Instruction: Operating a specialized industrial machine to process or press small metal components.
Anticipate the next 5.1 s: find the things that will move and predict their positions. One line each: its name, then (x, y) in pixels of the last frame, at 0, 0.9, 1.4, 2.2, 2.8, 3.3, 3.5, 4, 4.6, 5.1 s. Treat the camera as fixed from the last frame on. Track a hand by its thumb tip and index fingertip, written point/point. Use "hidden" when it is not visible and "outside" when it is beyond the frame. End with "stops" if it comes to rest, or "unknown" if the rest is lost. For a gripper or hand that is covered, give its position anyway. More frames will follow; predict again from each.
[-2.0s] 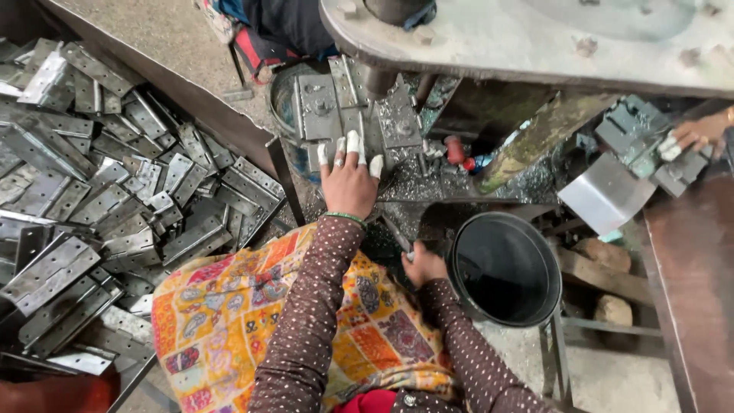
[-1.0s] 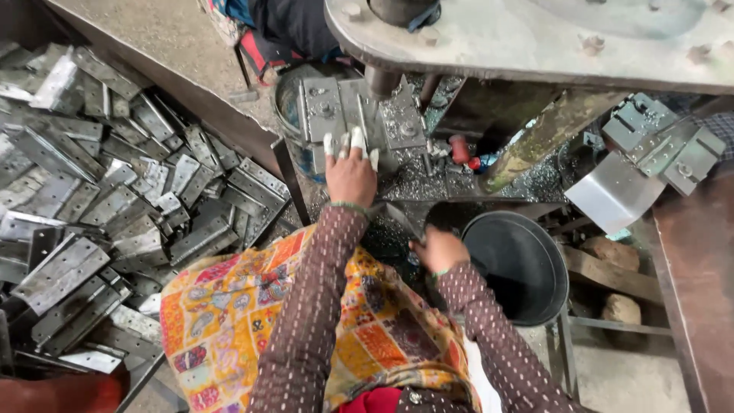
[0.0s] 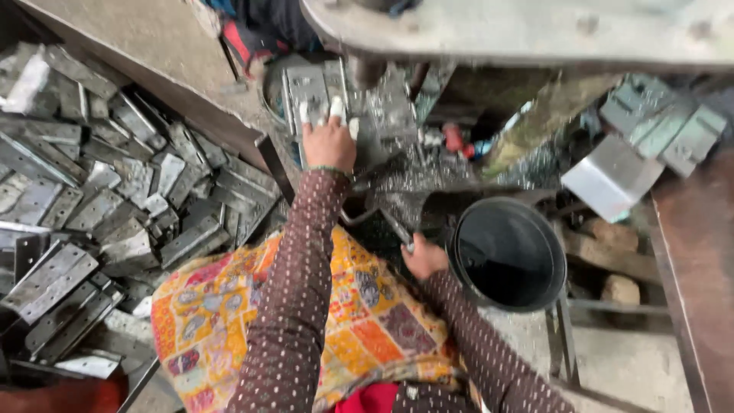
bent metal lever handle: (392, 223) (387, 213) (388, 213) (388, 219) (390, 218) (389, 223) (388, 220) (386, 226) (385, 221) (381, 212)
steel hinge: (343, 92) (350, 144) (332, 136) (350, 135) (348, 125) (344, 120) (345, 121) (341, 106) (330, 90) (332, 90)
steel hinge: (52, 280) (52, 280) (52, 280) (52, 280) (52, 280) (52, 280) (52, 280) (52, 280) (52, 280) outside
left hand: (343, 138)/(343, 144) (360, 154)/(353, 143) (341, 171)/(325, 165) (359, 174)/(353, 174) (360, 167)/(354, 170) (356, 166)/(351, 172) (356, 164)/(350, 169) (351, 160)/(348, 165) (338, 148)/(334, 151) (113, 251)/(106, 251)

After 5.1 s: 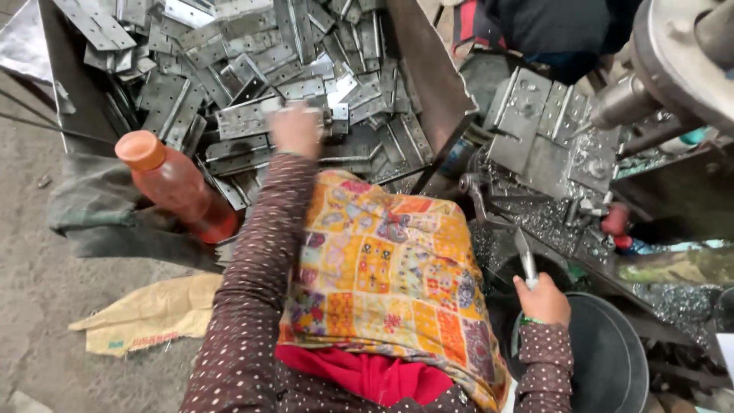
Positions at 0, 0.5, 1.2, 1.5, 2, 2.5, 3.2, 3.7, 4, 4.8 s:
bent metal lever handle: (521, 241) (519, 243) (521, 240) (527, 239) (508, 249) (523, 239) (514, 246) (516, 239) (510, 246) (511, 249)
steel hinge: (252, 117) (249, 109) (559, 137) (573, 161) (575, 149) (577, 140) (588, 128) (583, 122) (598, 113) (600, 104)
left hand: (315, 125)/(311, 121) (263, 127)/(264, 129) (517, 162)/(507, 153) (544, 200)/(529, 181) (547, 175)/(537, 170) (539, 175)/(527, 177) (540, 175)/(530, 177) (537, 166)/(525, 173) (544, 163)/(536, 164) (543, 143)/(533, 149)
right hand: (516, 277)/(534, 286) (515, 278)/(531, 285) (516, 275)/(535, 285) (520, 273)/(541, 282) (504, 276)/(516, 284) (516, 270)/(535, 281) (506, 273)/(520, 285) (508, 273)/(526, 284) (503, 271)/(515, 279) (503, 277)/(517, 282)

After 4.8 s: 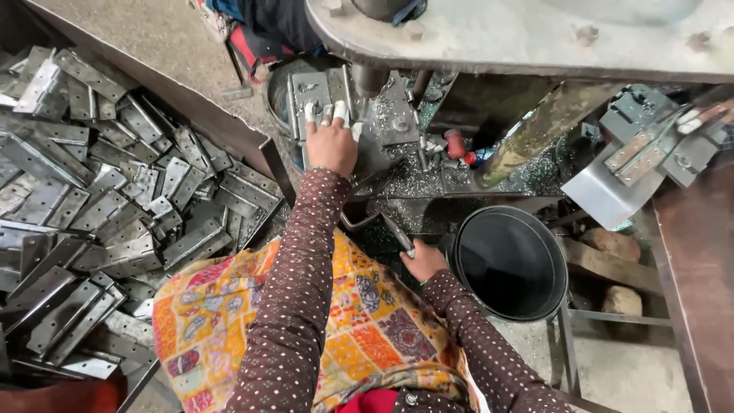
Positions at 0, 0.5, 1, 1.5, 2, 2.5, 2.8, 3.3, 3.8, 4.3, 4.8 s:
bent metal lever handle: (392, 226) (391, 212) (388, 217) (388, 212) (388, 227) (388, 217) (389, 224) (389, 225) (388, 215) (388, 221) (390, 226)
steel hinge: (346, 94) (370, 169) (330, 147) (335, 135) (354, 136) (348, 129) (348, 120) (347, 115) (346, 112) (347, 108) (337, 99)
left hand: (346, 135)/(345, 142) (370, 196)/(366, 178) (363, 160)/(358, 151) (339, 168)/(329, 162) (367, 177)/(358, 177) (359, 168)/(354, 170) (358, 164)/(353, 167) (357, 158)/(353, 166) (352, 157)/(350, 163) (351, 157)/(348, 163) (343, 153)/(342, 158)

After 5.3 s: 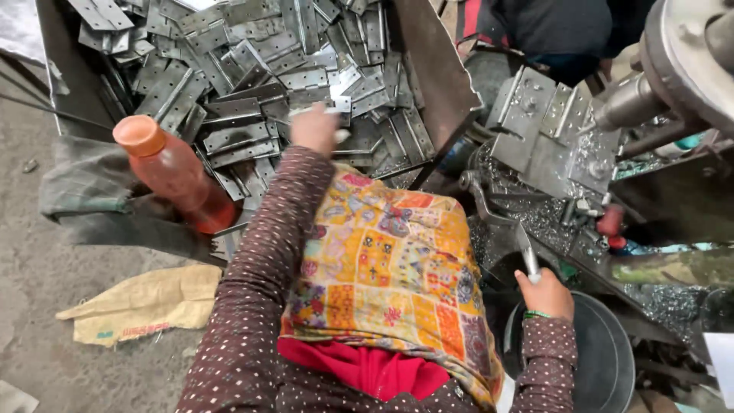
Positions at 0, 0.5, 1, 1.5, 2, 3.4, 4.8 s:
bent metal lever handle: (522, 237) (518, 241) (512, 235) (513, 231) (525, 245) (511, 241) (502, 247)
steel hinge: hidden hidden hidden (263, 95) (356, 71) (554, 146) (554, 135)
left hand: (333, 132)/(332, 124) (313, 136)/(309, 138) (272, 119)/(266, 108) (259, 127)/(255, 125) (368, 77)/(362, 62) (538, 190)/(526, 186) (539, 175)/(525, 177)
right hand: (517, 271)/(535, 281) (514, 272)/(532, 281) (506, 266)/(524, 275) (509, 265)/(528, 273) (515, 269)/(531, 278) (505, 271)/(522, 282) (495, 274)/(509, 278)

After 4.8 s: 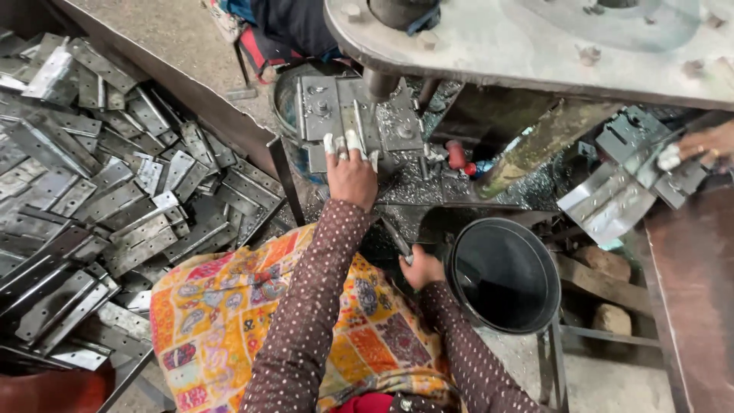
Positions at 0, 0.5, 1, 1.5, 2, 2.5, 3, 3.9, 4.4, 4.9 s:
bent metal lever handle: (392, 231) (395, 220) (396, 214) (395, 227) (396, 229) (399, 216) (397, 217) (396, 232) (396, 230) (396, 220)
steel hinge: (358, 126) (361, 113) (359, 106) (359, 101) (358, 97) (377, 167) (345, 148) (365, 144) (366, 139) (361, 133)
left hand: (370, 164)/(363, 170) (367, 155)/(363, 163) (361, 150)/(356, 158) (358, 142)/(355, 152) (358, 139)/(354, 145) (379, 203)/(375, 184) (376, 152)/(369, 140) (376, 180)/(365, 177) (372, 175)/(365, 176) (369, 171)/(364, 175)
right hand: (401, 255)/(414, 250) (406, 250)/(424, 248) (406, 246)/(426, 243) (404, 256)/(421, 255) (404, 255)/(418, 254) (408, 245)/(429, 246) (407, 246)/(424, 243) (405, 257)/(421, 253) (403, 256)/(419, 256) (407, 251)/(424, 246)

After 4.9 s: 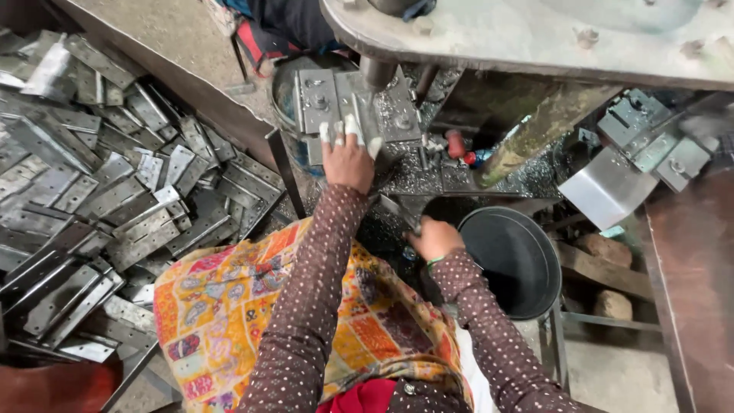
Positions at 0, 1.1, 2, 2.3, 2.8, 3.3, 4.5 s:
steel hinge: (357, 119) (353, 95) (344, 88) stops
steel hinge: (148, 235) (148, 235) (148, 235) (144, 235) (161, 180) (324, 136) (350, 130)
left hand: (366, 158)/(361, 162) (363, 150)/(360, 152) (233, 178)/(226, 171) (153, 245)/(149, 237) (162, 205)/(157, 199) (336, 153)/(322, 150) (362, 167)/(356, 168)

